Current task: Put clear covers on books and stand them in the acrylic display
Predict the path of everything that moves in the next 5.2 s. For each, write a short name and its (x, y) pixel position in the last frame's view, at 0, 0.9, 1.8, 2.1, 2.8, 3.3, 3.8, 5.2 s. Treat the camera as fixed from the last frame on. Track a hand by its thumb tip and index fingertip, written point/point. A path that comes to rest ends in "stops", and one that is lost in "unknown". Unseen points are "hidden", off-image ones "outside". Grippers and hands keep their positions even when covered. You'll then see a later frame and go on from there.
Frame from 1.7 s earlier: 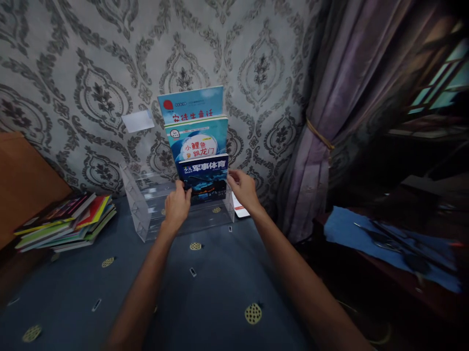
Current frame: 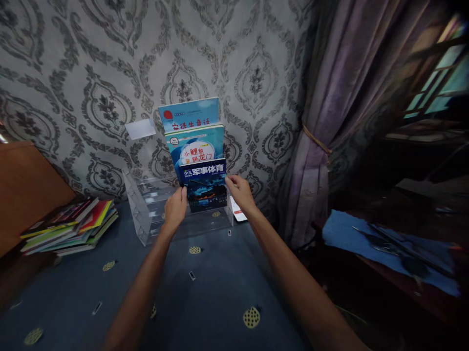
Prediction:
left hand: (184, 188)/(187, 197) (184, 189)/(187, 198) (183, 190)/(185, 194) (183, 190)/(185, 195) (186, 226)/(209, 228) unknown
right hand: (225, 178)/(221, 180) (225, 177)/(224, 184) (224, 177)/(223, 177) (224, 176)/(224, 176) (224, 173)/(233, 195) unknown

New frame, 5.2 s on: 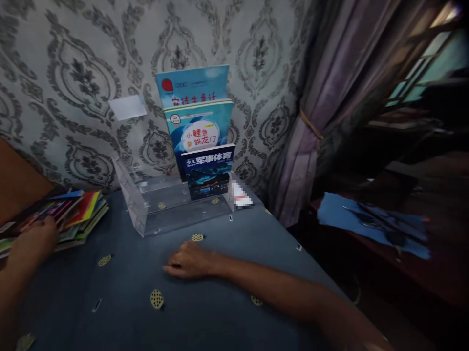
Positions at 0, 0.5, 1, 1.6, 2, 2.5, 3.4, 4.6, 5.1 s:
black book with pink trim: (44, 214) hidden hidden (24, 230) (48, 247) (66, 267) (93, 288) (181, 278) (233, 265)
right hand: (164, 270)/(178, 271) (164, 272)/(177, 271) (166, 271)/(178, 269) (167, 265)/(180, 271) (166, 265)/(180, 272) (170, 265)/(185, 273) (209, 262)/(217, 274) (213, 226)/(212, 235) (213, 244)/(212, 246)

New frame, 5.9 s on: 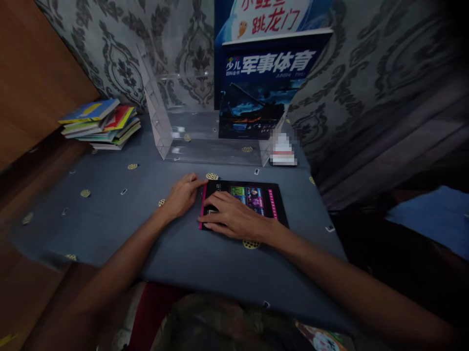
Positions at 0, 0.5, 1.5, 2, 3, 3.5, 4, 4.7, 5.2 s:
black book with pink trim: (243, 206) (242, 206) (242, 208) (236, 221) (225, 221) (213, 210) stops
left hand: (195, 187)/(209, 183) (197, 188)/(209, 184) (214, 217)/(215, 186) (197, 203)/(202, 187) (205, 196)/(210, 186) (201, 184)/(205, 176) (201, 183)/(208, 176) (211, 188)/(224, 175) (220, 184)/(238, 175)
right hand: (204, 226)/(198, 223) (210, 203)/(203, 192) (218, 195)/(215, 185) (232, 188)/(235, 184) (233, 186)/(233, 185) (237, 182)/(233, 180) (237, 181)/(234, 181) (237, 180)/(234, 180) (239, 179)/(232, 178)

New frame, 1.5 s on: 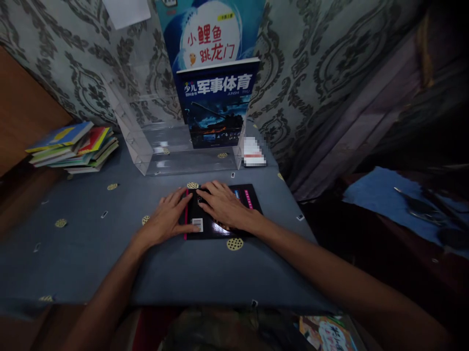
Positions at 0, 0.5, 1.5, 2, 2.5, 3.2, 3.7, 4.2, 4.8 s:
black book with pink trim: (223, 212) (220, 225) (209, 227) (197, 218) stops
left hand: (198, 225)/(196, 194) (180, 214)/(184, 198) (187, 206)/(191, 196) (182, 194)/(185, 187) (182, 193)/(189, 186) (193, 197)/(204, 183) (201, 192)/(216, 181) (201, 190)/(219, 182) (202, 190)/(220, 183)
right hand: (199, 203)/(195, 194) (211, 194)/(215, 190) (212, 192)/(213, 191) (215, 188)/(212, 186) (216, 187)/(214, 187) (215, 186)/(213, 187) (217, 185)/(212, 184) (222, 184)/(215, 184) (227, 194)/(217, 190)

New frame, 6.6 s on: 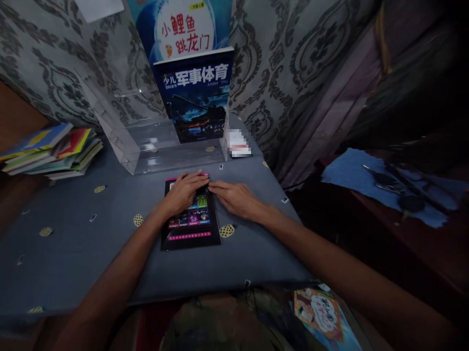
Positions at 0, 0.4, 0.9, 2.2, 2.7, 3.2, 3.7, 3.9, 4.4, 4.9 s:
left hand: (193, 189)/(209, 181) (194, 189)/(211, 182) (197, 190)/(211, 182) (193, 191)/(211, 185) (192, 189)/(209, 183) (193, 190)/(210, 184) (193, 192)/(210, 187) (194, 192)/(210, 187) (192, 196)/(211, 191) (196, 201)/(212, 196)
right hand: (218, 194)/(205, 189) (220, 194)/(203, 189) (221, 197)/(205, 192) (221, 198)/(205, 195) (221, 196)/(204, 191) (223, 198)/(204, 193) (223, 199)/(206, 196) (223, 200)/(206, 197) (222, 205)/(204, 203) (220, 216)/(206, 208)

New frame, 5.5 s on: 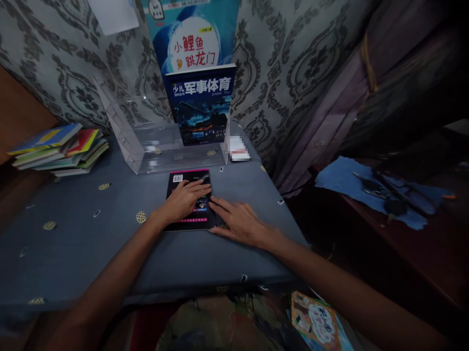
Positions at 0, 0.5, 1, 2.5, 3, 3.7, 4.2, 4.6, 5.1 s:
left hand: (195, 197)/(212, 191) (194, 191)/(210, 185) (194, 195)/(211, 189) (197, 210)/(213, 208) (195, 241)/(211, 222) (185, 246)/(201, 224) (184, 246)/(195, 224) (180, 243)/(187, 223) (168, 240)/(172, 222)
right hand: (209, 229)/(207, 205) (209, 219)/(206, 198) (210, 218)/(206, 200) (213, 220)/(209, 220) (214, 225)/(207, 224) (214, 226)/(206, 225) (207, 228)/(202, 227) (198, 230)/(193, 230) (186, 232)/(185, 231)

